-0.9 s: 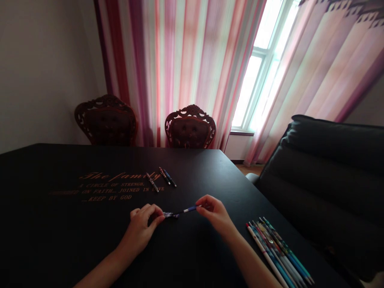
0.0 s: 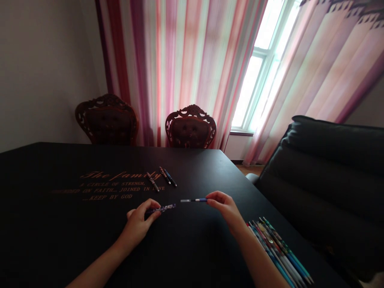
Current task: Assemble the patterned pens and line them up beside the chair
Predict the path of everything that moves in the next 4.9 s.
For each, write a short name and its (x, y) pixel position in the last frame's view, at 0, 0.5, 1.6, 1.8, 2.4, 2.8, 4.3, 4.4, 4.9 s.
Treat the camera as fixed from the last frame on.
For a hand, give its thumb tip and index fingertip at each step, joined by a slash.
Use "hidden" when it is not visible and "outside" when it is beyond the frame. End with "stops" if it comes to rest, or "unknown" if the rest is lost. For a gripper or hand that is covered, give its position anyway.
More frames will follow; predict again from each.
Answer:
purple patterned pen barrel: (163, 209) (169, 210) (167, 210) (168, 214) (169, 216) (169, 215) (168, 215) (168, 215) (170, 207)
blue pen grip section: (202, 200) (196, 205) (194, 205) (192, 209) (189, 215) (188, 213) (186, 212) (186, 213) (191, 205)
left hand: (160, 212)/(161, 210) (162, 213)/(162, 211) (164, 213)/(165, 211) (166, 215)/(167, 213) (167, 218)/(166, 217) (167, 216)/(167, 217) (167, 216)/(166, 216) (167, 217)/(166, 216) (153, 198)/(164, 203)
right hand: (207, 200)/(207, 199) (201, 205)/(200, 203) (200, 206)/(199, 203) (196, 210)/(195, 207) (193, 205)/(194, 225) (191, 208)/(193, 220) (190, 213)/(192, 216) (190, 210)/(192, 221) (195, 205)/(193, 209)

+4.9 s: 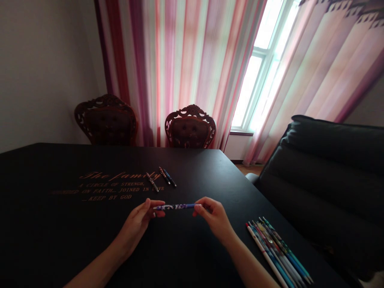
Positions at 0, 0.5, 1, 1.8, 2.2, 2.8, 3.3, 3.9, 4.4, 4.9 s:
purple patterned pen barrel: (170, 207) (169, 209) (276, 217) hidden hidden hidden hidden hidden hidden hidden
blue pen grip section: (191, 206) (187, 212) (294, 233) hidden hidden hidden hidden hidden hidden hidden
black-and-white patterned pen barrel: (152, 182) (152, 182) (152, 182) (152, 182) (152, 186) (163, 215) (170, 219) (170, 218) (170, 217) (165, 215)
grey pen grip section: (157, 189) (157, 189) (157, 189) (157, 189) (164, 197) (177, 211) (183, 218) (181, 217) (182, 216) (195, 208)
left hand: (153, 199)/(164, 203) (155, 200)/(163, 201) (159, 206)/(168, 206) (160, 206)/(170, 210) (160, 212)/(166, 212) (163, 219)/(167, 217) (168, 222)/(171, 221) (167, 221)/(172, 219) (168, 221)/(172, 218) (160, 218)/(166, 216)
right hand: (195, 206)/(194, 210) (191, 214)/(189, 213) (301, 239)/(298, 237) (261, 231)/(258, 227) (159, 195)/(160, 190) (181, 201)/(182, 222) (184, 216)/(187, 221) (185, 215)/(186, 216) (185, 214)/(185, 215) (199, 201)/(199, 204)

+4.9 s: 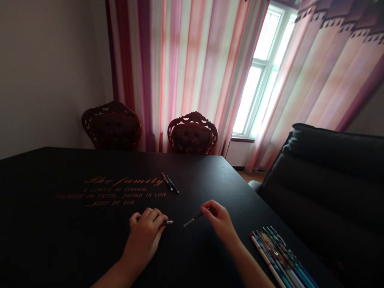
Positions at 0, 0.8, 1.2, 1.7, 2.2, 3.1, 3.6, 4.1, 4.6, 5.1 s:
grey pen grip section: (198, 216) (191, 216) (195, 217) (200, 218) (190, 219) (196, 213) (199, 210) (197, 216) (190, 220) (194, 216)
thin pen refill: (188, 222) (173, 227) (177, 225) (182, 224) (175, 227) (177, 234) (178, 228) (180, 221) (176, 225) (179, 218)
left hand: (163, 225)/(169, 223) (170, 233)/(175, 222) (175, 241)/(182, 231) (171, 238)/(176, 233) (169, 230)/(172, 229) (174, 237)/(176, 236) (165, 230)/(167, 232) (166, 225)/(167, 229) (168, 227)/(168, 229) (160, 225)/(166, 218)
right hand: (202, 208)/(202, 211) (195, 217)/(193, 213) (182, 231)/(180, 231) (199, 221)/(196, 216) (197, 224)/(195, 222) (183, 238)/(181, 228) (205, 211)/(203, 209) (204, 215)/(201, 214) (196, 221)/(194, 218) (200, 216)/(198, 214)

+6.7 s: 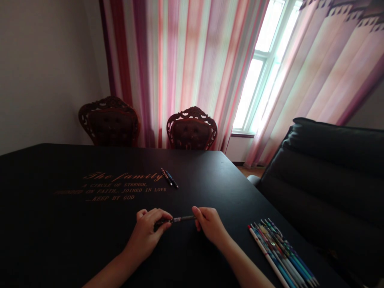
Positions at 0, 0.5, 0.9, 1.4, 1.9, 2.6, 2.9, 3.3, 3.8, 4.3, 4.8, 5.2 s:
black-and-white patterned pen barrel: (173, 220) (172, 218) (171, 218) (172, 218) (171, 214) (173, 210) (172, 210) (250, 190) (292, 241) hidden hidden hidden
grey pen grip section: (188, 218) (187, 214) (186, 214) (187, 216) (190, 210) (191, 209) (188, 213) (267, 202) (310, 263) hidden hidden hidden
dark blue patterned pen barrel: (170, 178) (170, 178) (170, 178) (170, 178) (170, 178) (170, 178) (170, 178) (170, 178) (170, 178) (170, 178) (172, 179) (172, 210)
black pen grip section: (176, 185) (176, 185) (176, 185) (176, 185) (176, 185) (176, 185) (176, 185) (176, 185) (176, 185) (176, 185) (182, 195) (188, 205)
left hand: (169, 224)/(172, 221) (170, 222)/(172, 220) (170, 221)/(171, 219) (169, 222)/(171, 220) (159, 203)/(170, 205) (160, 204)/(168, 207) (158, 202)/(167, 207) (158, 201)/(169, 207) (162, 203)/(170, 209) (163, 207)/(173, 215) (162, 210)/(171, 220) (159, 204)/(160, 200)
right hand: (193, 206)/(196, 227) (192, 210)/(194, 218) (192, 211)/(194, 220) (193, 213)/(194, 220) (193, 211)/(193, 209) (194, 211)/(194, 209) (193, 213)/(193, 212) (276, 206)/(274, 207) (320, 268)/(314, 268) (232, 223)/(230, 221) (178, 182)/(177, 183) (191, 195)/(191, 212)

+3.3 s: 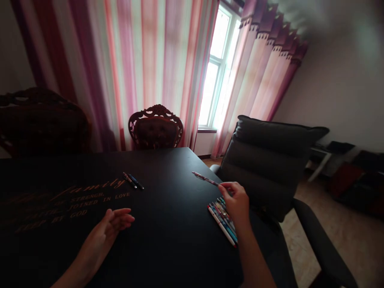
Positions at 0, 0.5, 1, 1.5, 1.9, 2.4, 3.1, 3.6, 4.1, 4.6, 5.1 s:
black-and-white patterned pen barrel: (204, 178) (235, 209) hidden hidden hidden hidden hidden hidden hidden hidden hidden
grey pen grip section: (216, 184) (245, 220) hidden hidden hidden hidden hidden hidden hidden hidden hidden
dark blue patterned pen barrel: (135, 180) (135, 180) (135, 180) (135, 182) (134, 214) (136, 218) (133, 217) (133, 217) (132, 217) (126, 219) (129, 216)
black pen grip section: (141, 186) (141, 186) (141, 186) (147, 195) (153, 204) (153, 212) (152, 211) (153, 211) (153, 211) (165, 203) (152, 211)
thin pen refill: hidden hidden hidden hidden hidden hidden hidden hidden hidden (155, 211) (137, 220)
left hand: (115, 208)/(129, 212) (120, 209)/(132, 213) (121, 213)/(134, 218) (118, 216)/(132, 223) (116, 211)/(120, 206) (130, 216)/(130, 227) (128, 216)/(129, 226) (129, 216)/(128, 227) (128, 217)/(129, 227) (122, 225)/(128, 219) (130, 228)/(132, 224)
right hand: (221, 186)/(221, 187) (250, 221)/(248, 222) (191, 208)/(191, 208) (141, 184)/(140, 186) (153, 193)/(156, 210) (153, 204)/(157, 216) (153, 207)/(155, 214) (153, 209)/(155, 209) (153, 209)/(154, 209) (164, 195)/(165, 198) (153, 210)/(152, 209)

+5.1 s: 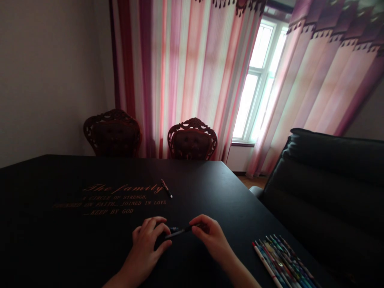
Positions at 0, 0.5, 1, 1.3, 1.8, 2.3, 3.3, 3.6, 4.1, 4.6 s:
black pen grip section: (188, 228) (201, 224) (186, 235) (186, 232) (191, 243) (188, 227) (194, 222) (196, 221) (202, 218) (196, 222)
thin pen refill: (175, 234) (181, 236) (175, 238) (177, 235) (181, 231) (177, 233) (176, 241) (179, 232) stops
left hand: (168, 241)/(170, 237) (165, 242)/(167, 240) (176, 250)/(179, 236) (171, 243)/(173, 242) (170, 254)/(174, 244) (169, 233)/(170, 233) (174, 247)/(175, 244) (164, 240)/(166, 239) (164, 233)/(164, 237) (166, 233)/(165, 236)
right hand: (191, 228)/(190, 226) (202, 220)/(201, 220) (183, 241)/(183, 235) (189, 231)/(189, 231) (202, 245)/(199, 234) (195, 234)/(194, 232) (181, 249)/(179, 241) (202, 218)/(200, 217) (208, 215)/(206, 216) (201, 221)/(200, 220)

